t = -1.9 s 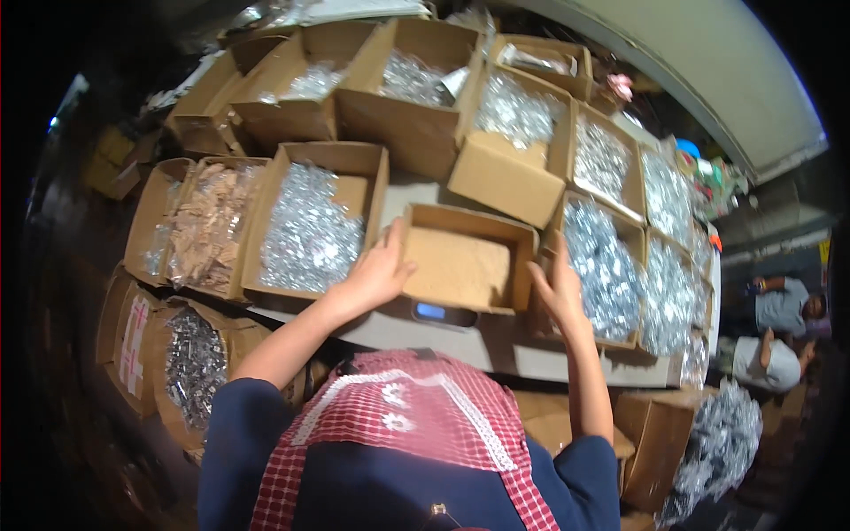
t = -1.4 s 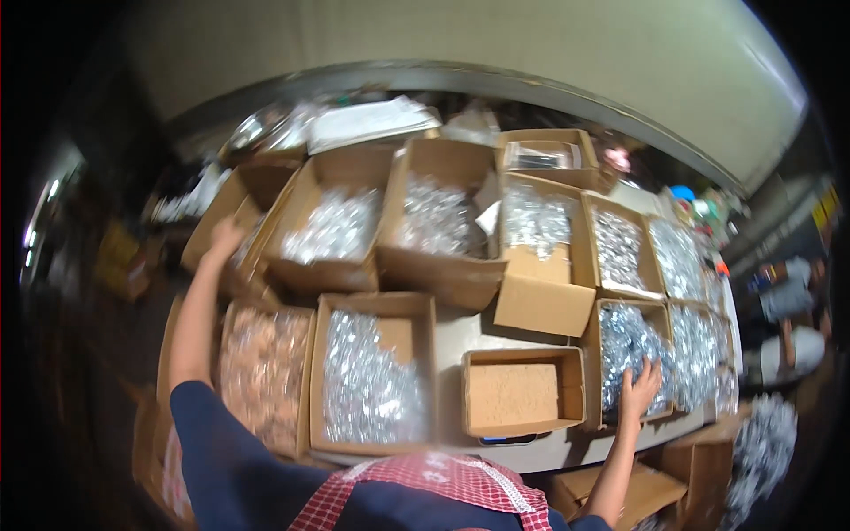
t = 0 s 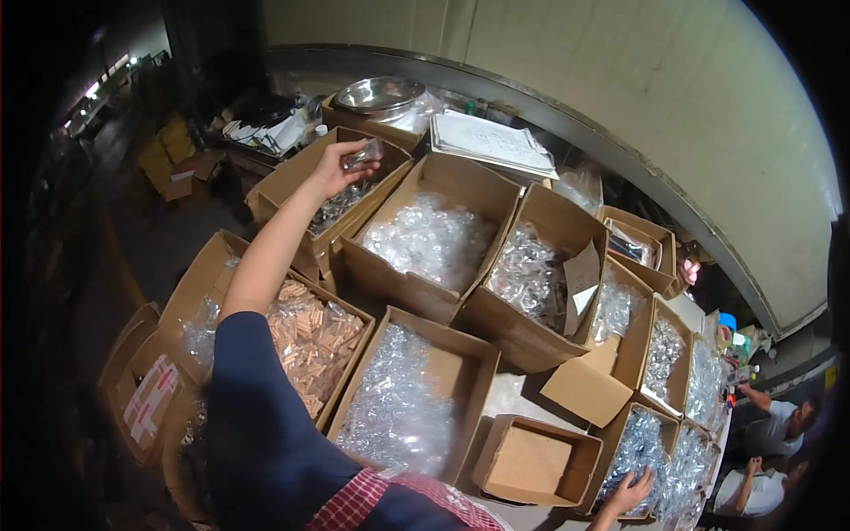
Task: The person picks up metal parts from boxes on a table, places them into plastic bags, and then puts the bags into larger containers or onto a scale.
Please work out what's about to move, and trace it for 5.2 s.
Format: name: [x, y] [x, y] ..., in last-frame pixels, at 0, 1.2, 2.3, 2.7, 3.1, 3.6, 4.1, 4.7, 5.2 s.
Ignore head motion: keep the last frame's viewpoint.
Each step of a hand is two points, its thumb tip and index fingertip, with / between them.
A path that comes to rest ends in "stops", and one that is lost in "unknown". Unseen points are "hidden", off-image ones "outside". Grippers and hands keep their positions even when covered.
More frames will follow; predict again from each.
small clear bags of metal fittings: [361, 157] hidden hidden [525, 262] [608, 321] [518, 467] stops
bunch of clear bags of screws: hidden hidden hidden hidden hidden hidden [556, 303] [573, 351] [576, 347]
left hand: [360, 140]/[374, 148] [438, 225]/[438, 222] [544, 266]/[550, 254] [531, 262]/[527, 263] [614, 325]/[614, 324] [630, 378]/[623, 375] [588, 310]/[582, 311] [612, 362]/[621, 351] [615, 357]/[620, 348]
right hand: [635, 474]/[649, 469] [634, 475]/[650, 469] [633, 474]/[647, 470] [632, 471]/[647, 468] [633, 472]/[649, 469] [624, 470]/[642, 465] [668, 468]/[676, 453] [658, 356]/[663, 344] [666, 353]/[668, 353]

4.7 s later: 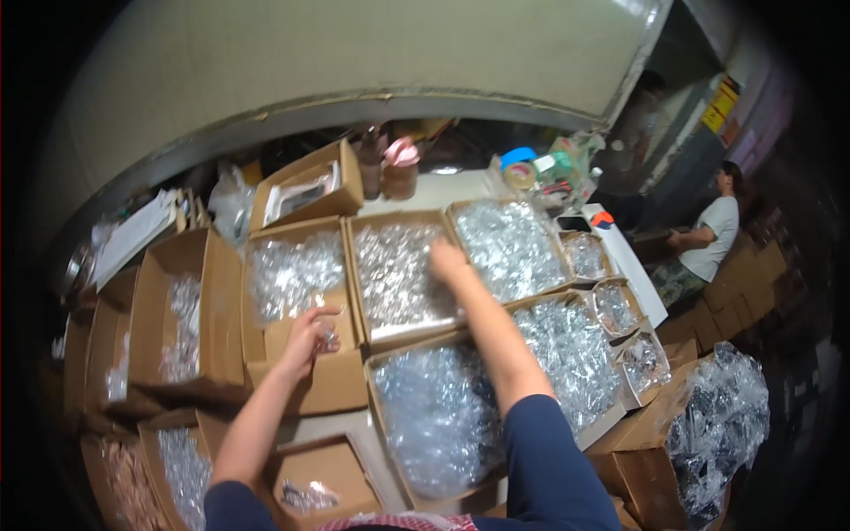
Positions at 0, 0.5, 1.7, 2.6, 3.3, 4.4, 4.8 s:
bunch of clear bags of screws: [325, 337] [320, 331] [341, 359] [389, 400] [326, 453] [318, 481] [318, 481]
small clear bag of screws: hidden hidden hidden [608, 340] [521, 380] hidden hidden
bunch of bagged wooden dowels and metal parts: hidden hidden hidden hidden hidden [162, 422] [135, 450]
left hand: [327, 334]/[336, 312] [320, 330]/[327, 312] [354, 340]/[359, 328] [396, 389]/[404, 370] [338, 450]/[339, 442] [135, 435]/[133, 433] [132, 465]/[127, 465]
right hand: [435, 264]/[435, 247] [437, 256]/[445, 252] [522, 241]/[520, 245] [611, 346]/[605, 337] [525, 384]/[533, 380] [491, 428]/[492, 413] [496, 415]/[496, 403]

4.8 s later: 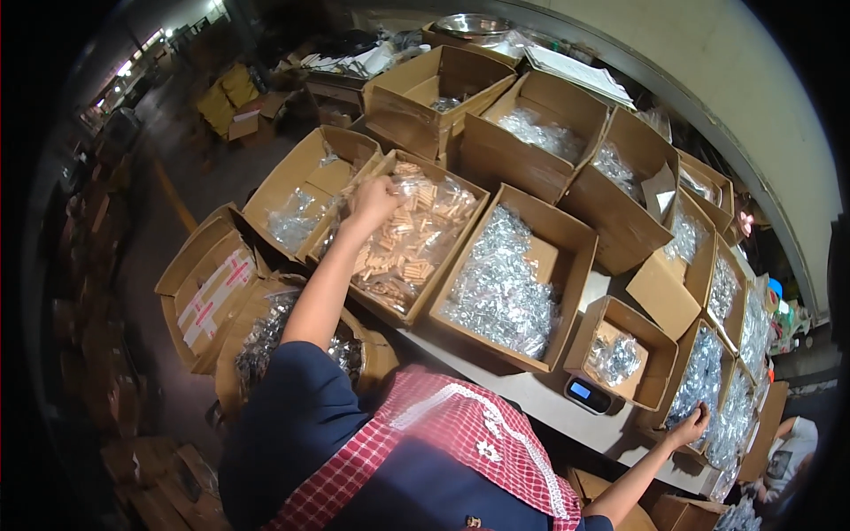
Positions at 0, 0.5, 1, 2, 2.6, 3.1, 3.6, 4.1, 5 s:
bunch of bagged wooden dowels and metal parts: [394, 191] [306, 167] [308, 208] [326, 165] [506, 236] [612, 342] stops
left hand: [405, 199]/[390, 193] [309, 150]/[307, 163] [309, 186]/[306, 188] [312, 151]/[314, 161] [516, 215]/[516, 220] [560, 242]/[568, 230] [389, 201]/[381, 190] [270, 189]/[273, 190] [324, 317]/[319, 308]
right hand: [700, 410]/[704, 403] [704, 406]/[707, 400] [701, 410]/[707, 403] [699, 409]/[706, 401] [697, 405]/[704, 396] [693, 414]/[701, 404] [697, 411]/[706, 399] [700, 406]/[708, 396] outside

